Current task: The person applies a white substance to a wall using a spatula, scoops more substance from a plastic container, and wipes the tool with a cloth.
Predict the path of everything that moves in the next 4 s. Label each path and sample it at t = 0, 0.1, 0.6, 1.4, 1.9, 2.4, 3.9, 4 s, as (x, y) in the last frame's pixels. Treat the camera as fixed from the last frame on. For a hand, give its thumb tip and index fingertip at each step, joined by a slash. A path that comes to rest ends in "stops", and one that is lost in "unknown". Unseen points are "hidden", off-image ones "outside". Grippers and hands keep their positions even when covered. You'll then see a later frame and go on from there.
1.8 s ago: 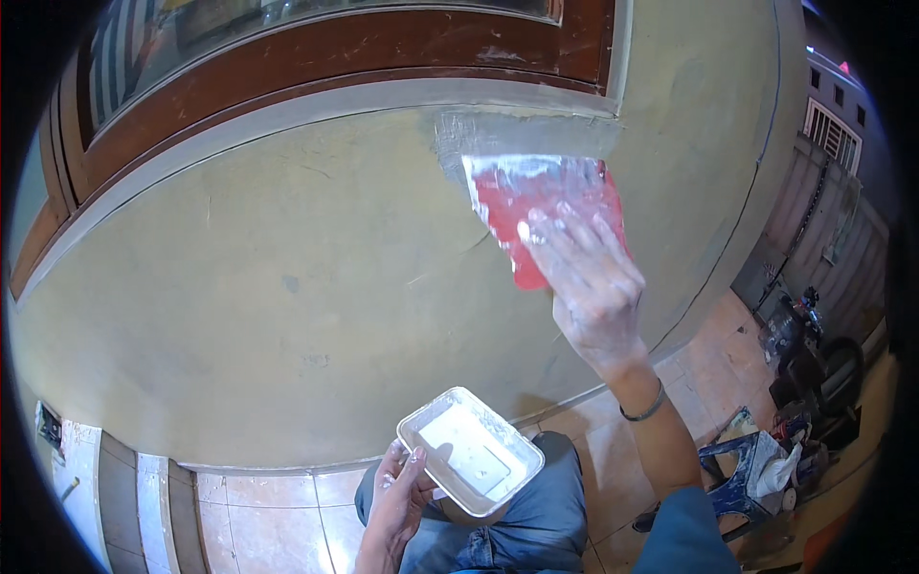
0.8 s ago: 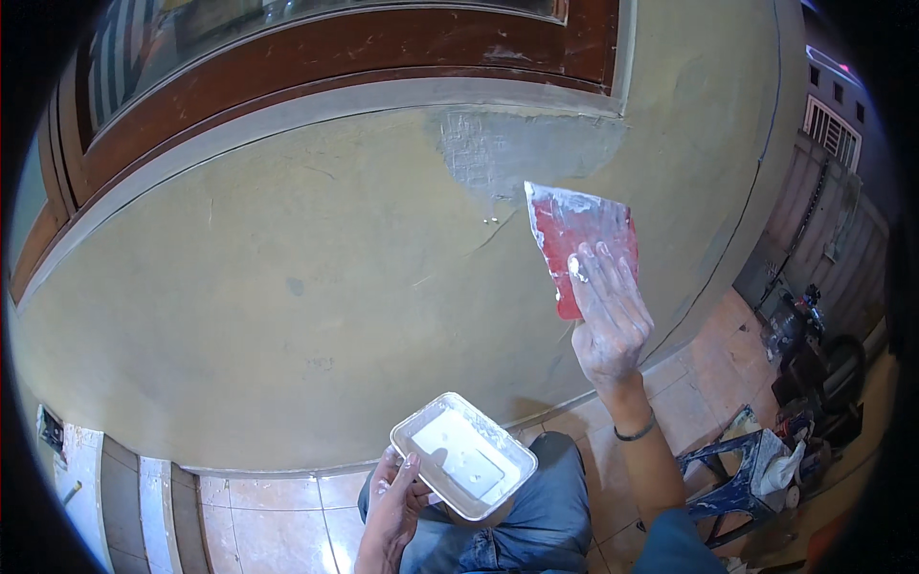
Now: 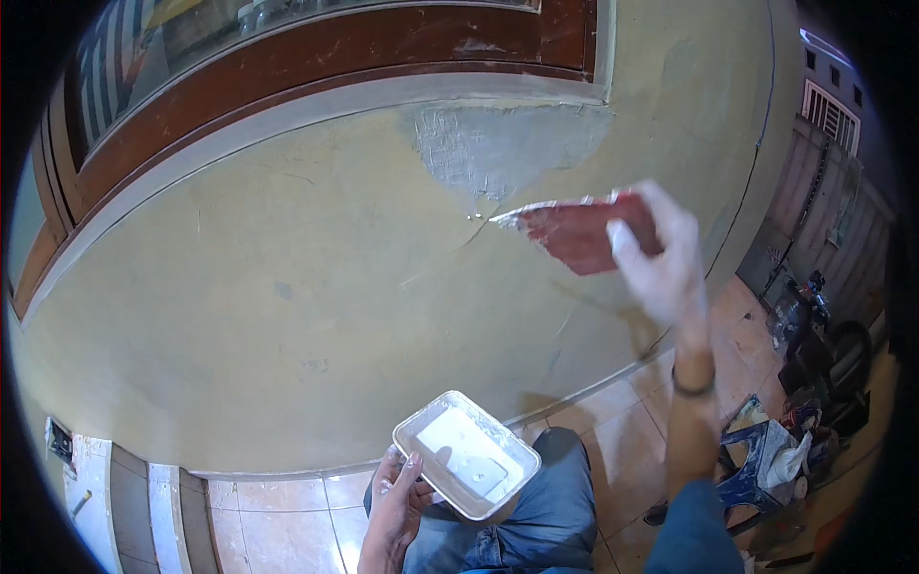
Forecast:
red plastic scraper: (582, 232) (582, 203) (573, 181) (537, 263) (525, 267) (551, 239) (562, 248) (562, 248)
right hand: (618, 228)/(614, 207) (614, 180)/(609, 160) (598, 148)/(592, 119) (558, 311)/(540, 280) (556, 328)/(543, 290) (538, 288)/(523, 255) (580, 300)/(555, 273) (575, 301)/(551, 275)

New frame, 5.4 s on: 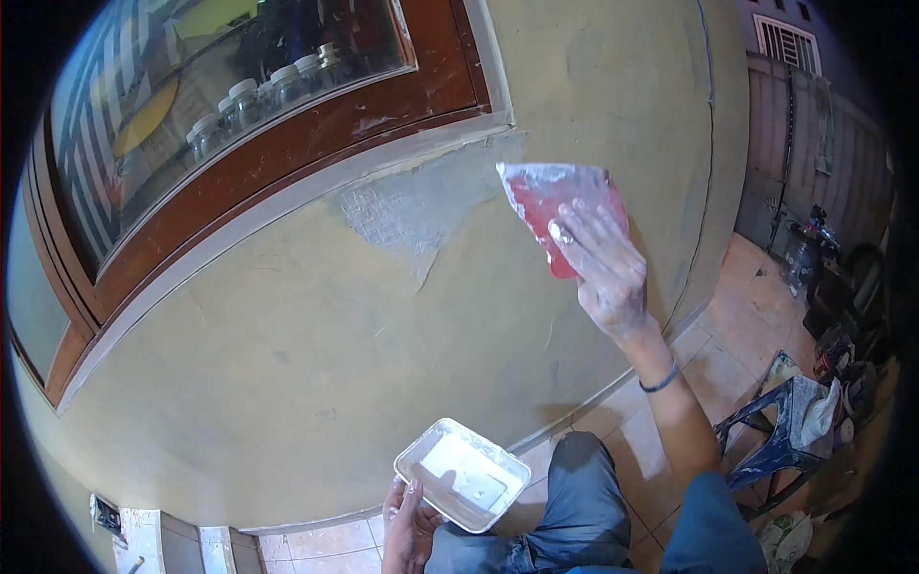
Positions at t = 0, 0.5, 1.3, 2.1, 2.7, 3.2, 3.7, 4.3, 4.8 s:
red plastic scraper: (564, 210) (552, 176) (554, 194) (549, 186) (554, 192) (547, 192) (553, 197) (563, 191) (550, 199)
right hand: (585, 253)/(558, 225) (566, 223)/(534, 203) (593, 231)/(554, 209) (578, 230)/(541, 212) (593, 229)/(553, 207) (590, 231)/(547, 207) (598, 238)/(557, 214) (603, 234)/(564, 204) (598, 220)/(584, 202)

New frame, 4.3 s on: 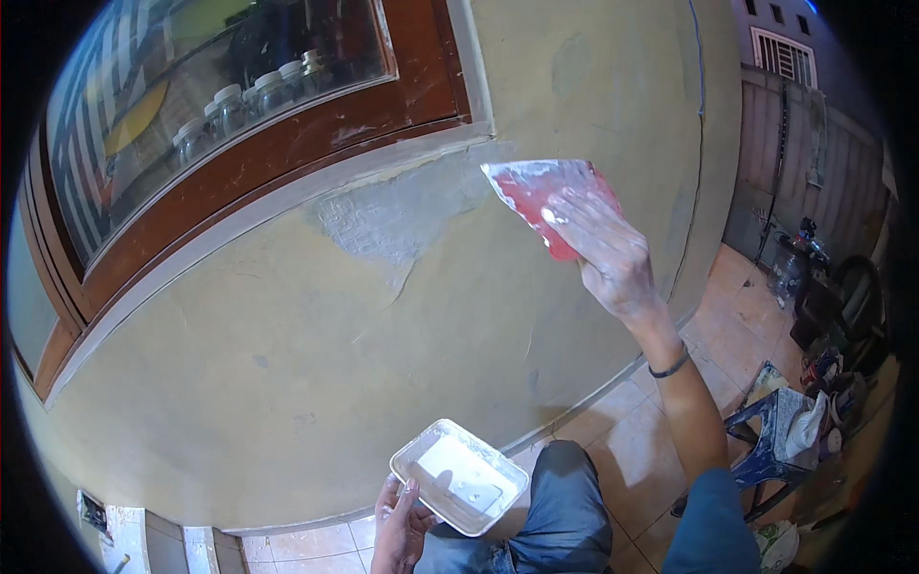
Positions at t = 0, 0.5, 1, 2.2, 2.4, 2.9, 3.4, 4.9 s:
red plastic scraper: (551, 201) (538, 209) (537, 212) (549, 211) (539, 200) (548, 200) (541, 201) (550, 254)
right hand: (590, 244)/(552, 214) (585, 231)/(572, 212) (550, 181)/(543, 169) (575, 255)/(541, 225) (557, 249)/(528, 227) (574, 247)/(542, 227) (558, 252)/(528, 230) (582, 235)/(584, 225)

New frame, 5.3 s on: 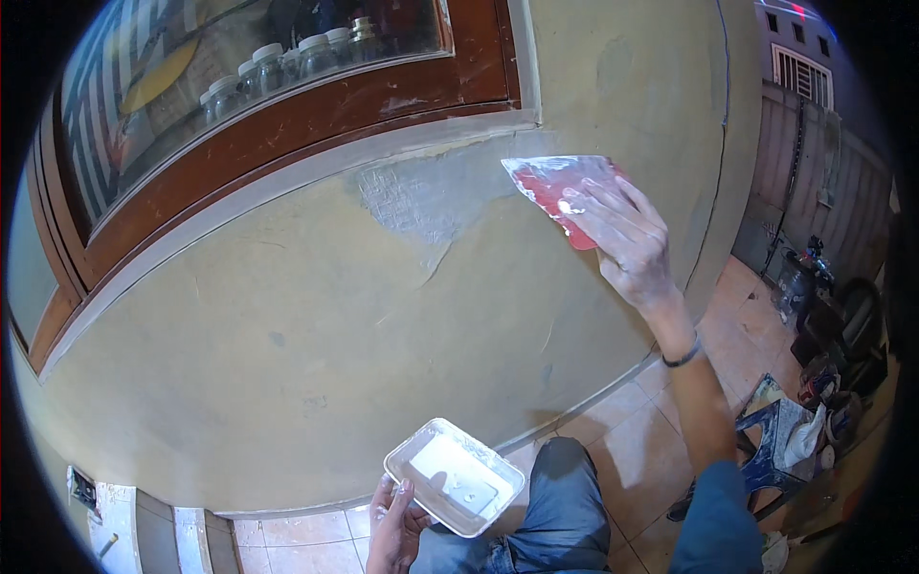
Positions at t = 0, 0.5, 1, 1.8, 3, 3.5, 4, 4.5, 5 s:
red plastic scraper: (566, 194) (558, 184) (535, 177) (507, 250) (490, 245) (499, 233) (561, 338) (635, 432) (648, 419)
right hand: (606, 234)/(580, 205) (592, 237)/(560, 213) (574, 232)/(536, 202) (536, 291)/(502, 268) (507, 285)/(474, 261) (528, 274)/(498, 247) (589, 383)/(586, 363) (661, 432)/(652, 421) (670, 417)/(657, 413)

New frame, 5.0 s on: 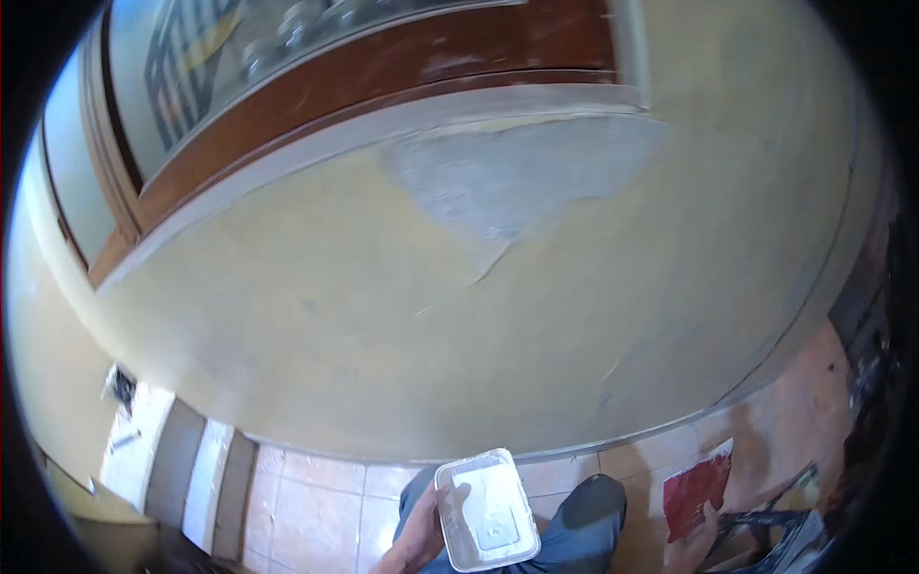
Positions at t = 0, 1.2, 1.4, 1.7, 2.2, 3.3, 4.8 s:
red plastic scraper: (696, 492) (674, 499) (689, 546) (733, 541) (783, 469) (814, 429) hidden
white rectangular plastic container: (485, 509) (470, 508) (476, 511) (521, 503) (628, 455) (732, 458) (762, 433)
left hand: (445, 487)/(457, 475) (421, 482)/(440, 464) (434, 477)/(456, 462) (486, 466)/(504, 448) (613, 425)/(619, 421) (714, 425)/(700, 416) (747, 390)/(739, 384)
right hand: (716, 501)/(707, 487) (695, 520)/(708, 486) (703, 567)/(726, 535) (742, 562)/(760, 535) (793, 487)/(793, 465) (827, 435)/(826, 428) (785, 409)/(792, 404)

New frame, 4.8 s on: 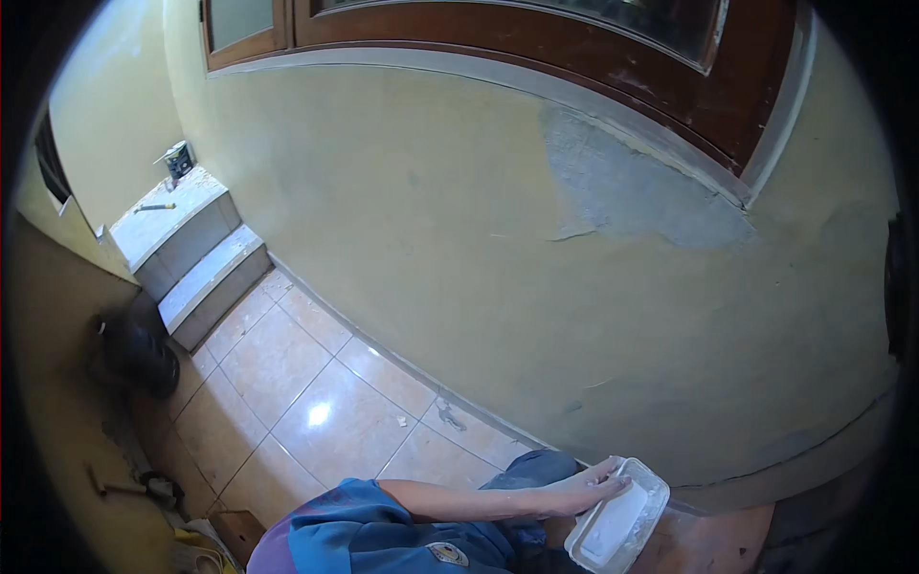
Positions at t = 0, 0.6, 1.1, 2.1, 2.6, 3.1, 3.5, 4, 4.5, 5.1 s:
red plastic scraper: hidden hidden (708, 573) hidden hidden (713, 529) (692, 527) (670, 532) (695, 549) (666, 539)
white rectangular plastic container: (619, 518) (614, 516) (610, 511) (635, 489) (628, 514) (628, 523) (649, 516) (651, 519) (648, 519) (640, 521)
left hand: (630, 476)/(631, 473) (624, 472)/(624, 470) (616, 479)/(616, 473) (640, 476)/(639, 479) (633, 492)/(633, 487) (635, 495)/(637, 486) (657, 489)/(657, 477) (653, 491)/(655, 482) stops
right hand: (655, 533)/(663, 537) outside (662, 500)/(662, 498) (651, 467)/(649, 465) (680, 506)/(678, 504) (706, 546)/(709, 539) (685, 543)/(692, 532) (652, 553)/(670, 537) (694, 558)/(706, 547) (680, 533)/(685, 517)

